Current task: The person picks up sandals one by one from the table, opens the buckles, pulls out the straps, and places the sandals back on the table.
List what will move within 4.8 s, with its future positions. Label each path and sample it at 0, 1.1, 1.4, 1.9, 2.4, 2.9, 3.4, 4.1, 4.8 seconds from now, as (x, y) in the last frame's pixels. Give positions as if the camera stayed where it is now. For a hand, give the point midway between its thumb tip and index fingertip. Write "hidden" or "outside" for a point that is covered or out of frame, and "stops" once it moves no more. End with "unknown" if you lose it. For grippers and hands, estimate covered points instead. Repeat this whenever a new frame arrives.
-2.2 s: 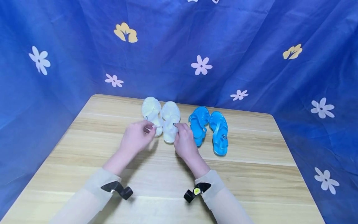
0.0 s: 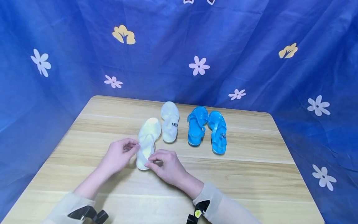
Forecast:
white sandal: (147, 143) (146, 153) stops
left hand: (129, 145) (124, 157) (125, 158) (125, 162) (125, 163) (126, 163) (127, 163) (132, 160) (130, 160)
right hand: (137, 164) (136, 167) (128, 155) (128, 160) (128, 160) (128, 160) (128, 161) (131, 160) (131, 158)

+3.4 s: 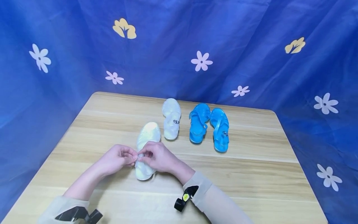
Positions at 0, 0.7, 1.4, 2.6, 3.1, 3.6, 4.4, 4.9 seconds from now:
right hand: (128, 158) (132, 157) (132, 156) (135, 156) (134, 156) (136, 157) (140, 158) (140, 156)

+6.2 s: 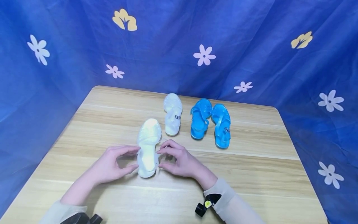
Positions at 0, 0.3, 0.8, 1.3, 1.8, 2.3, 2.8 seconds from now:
white sandal: (148, 148) (148, 148) (147, 139) (147, 129) (148, 122) (149, 115) (149, 114)
left hand: (129, 159) (128, 158) (126, 148) (128, 137) (129, 127) (129, 119) (129, 117)
right hand: (148, 161) (145, 161) (144, 150) (145, 138) (146, 129) (146, 122) (145, 121)

